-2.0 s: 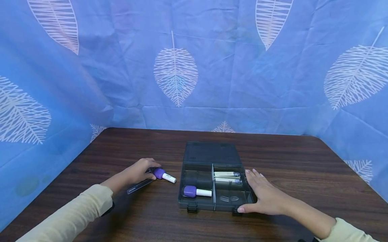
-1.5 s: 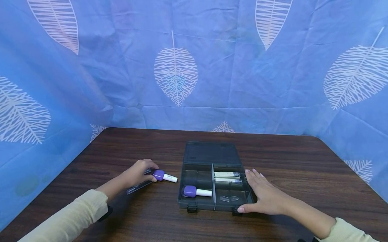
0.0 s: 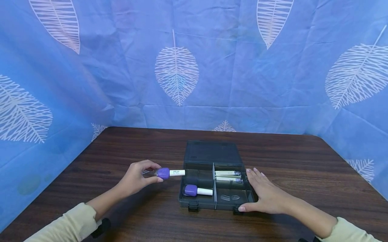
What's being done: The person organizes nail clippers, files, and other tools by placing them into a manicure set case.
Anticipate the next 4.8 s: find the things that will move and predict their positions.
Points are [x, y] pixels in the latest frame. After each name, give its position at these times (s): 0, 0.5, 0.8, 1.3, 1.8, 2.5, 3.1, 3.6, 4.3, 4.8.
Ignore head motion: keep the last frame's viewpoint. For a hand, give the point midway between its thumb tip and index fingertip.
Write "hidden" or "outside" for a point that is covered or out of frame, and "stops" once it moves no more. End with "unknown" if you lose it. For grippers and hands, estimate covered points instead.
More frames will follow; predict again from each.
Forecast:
purple nail polish bottle with white cap: [170, 173] [183, 181] [191, 186] [199, 193] [199, 197] stops
left hand: [166, 175] [180, 182] [188, 186] [196, 191] [196, 194] [197, 194] [191, 185] [157, 178] [134, 190] [134, 192]

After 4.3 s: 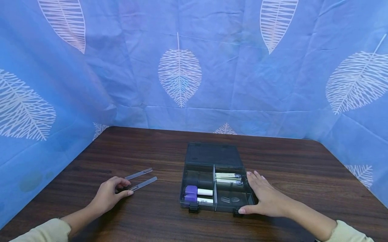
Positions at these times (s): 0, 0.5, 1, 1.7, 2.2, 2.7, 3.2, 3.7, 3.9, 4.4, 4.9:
translucent gray nail file: [143, 184] [143, 184] [144, 185] [145, 184] [150, 178] [159, 172] [171, 169] [187, 168] [193, 168] [200, 172] [200, 173]
left hand: [135, 190] [135, 192] [136, 188] [136, 187] [141, 181] [151, 174] [164, 171] [180, 168] [186, 168] [195, 169] [196, 171]

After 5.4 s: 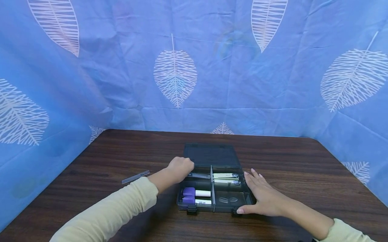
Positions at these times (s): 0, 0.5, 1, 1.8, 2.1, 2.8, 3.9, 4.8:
left hand: [190, 173] [192, 169] [179, 162] [142, 170] [137, 178] [130, 183] [128, 182] [133, 181]

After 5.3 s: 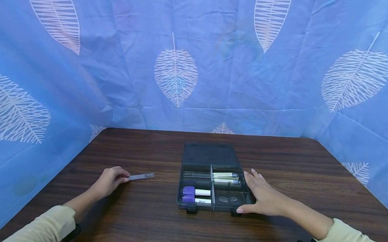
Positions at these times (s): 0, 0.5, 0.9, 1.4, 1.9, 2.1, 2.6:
translucent gray nail file: [140, 177] [147, 175] [152, 170] [165, 168] [184, 168] [190, 168] [196, 173]
left hand: [133, 179] [140, 176] [146, 172] [159, 170] [178, 169] [184, 169] [190, 171]

